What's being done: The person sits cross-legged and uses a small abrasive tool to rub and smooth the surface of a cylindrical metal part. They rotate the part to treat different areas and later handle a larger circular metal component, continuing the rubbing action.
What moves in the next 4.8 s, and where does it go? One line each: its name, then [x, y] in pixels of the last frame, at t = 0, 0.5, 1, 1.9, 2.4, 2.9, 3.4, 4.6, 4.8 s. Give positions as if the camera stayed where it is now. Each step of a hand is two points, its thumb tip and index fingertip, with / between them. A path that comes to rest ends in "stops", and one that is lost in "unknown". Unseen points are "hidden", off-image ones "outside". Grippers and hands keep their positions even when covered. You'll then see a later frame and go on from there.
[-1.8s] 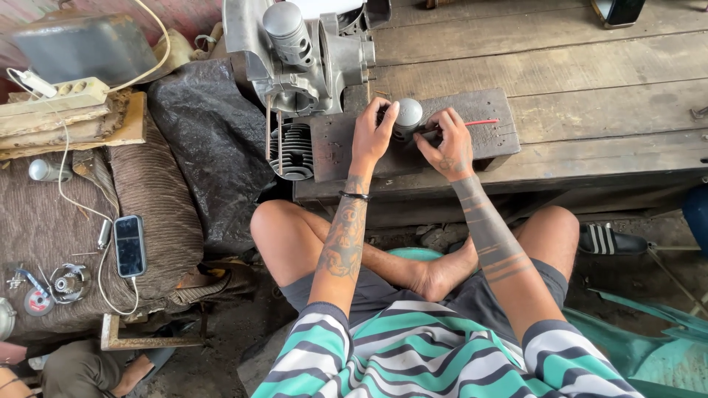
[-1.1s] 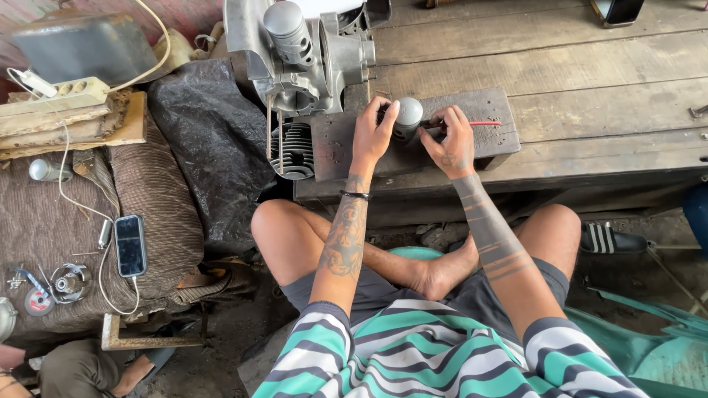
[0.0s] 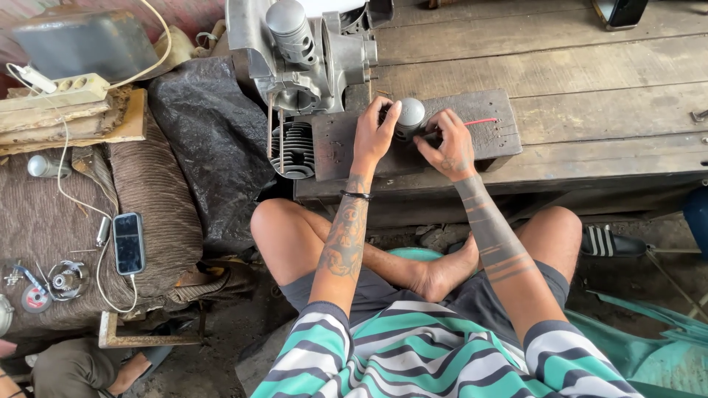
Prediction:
red-handled file: [464, 125] [464, 124] [465, 124] [465, 124] [475, 126] [477, 123] [507, 90] [460, 77] [457, 78]
left hand: [401, 104]/[396, 110] [398, 101]/[396, 109] [400, 102]/[395, 109] [400, 102]/[396, 109] [398, 103]/[395, 108] [404, 103]/[395, 98] [412, 112]/[398, 96] [411, 134]/[405, 97] [413, 135]/[404, 102]
right hand: [414, 139]/[429, 130] [416, 139]/[431, 123] [415, 139]/[431, 130] [416, 135]/[432, 124] [425, 131]/[439, 118] [435, 130]/[443, 124] [514, 87]/[507, 89] [462, 68]/[454, 75] [457, 72]/[452, 80]

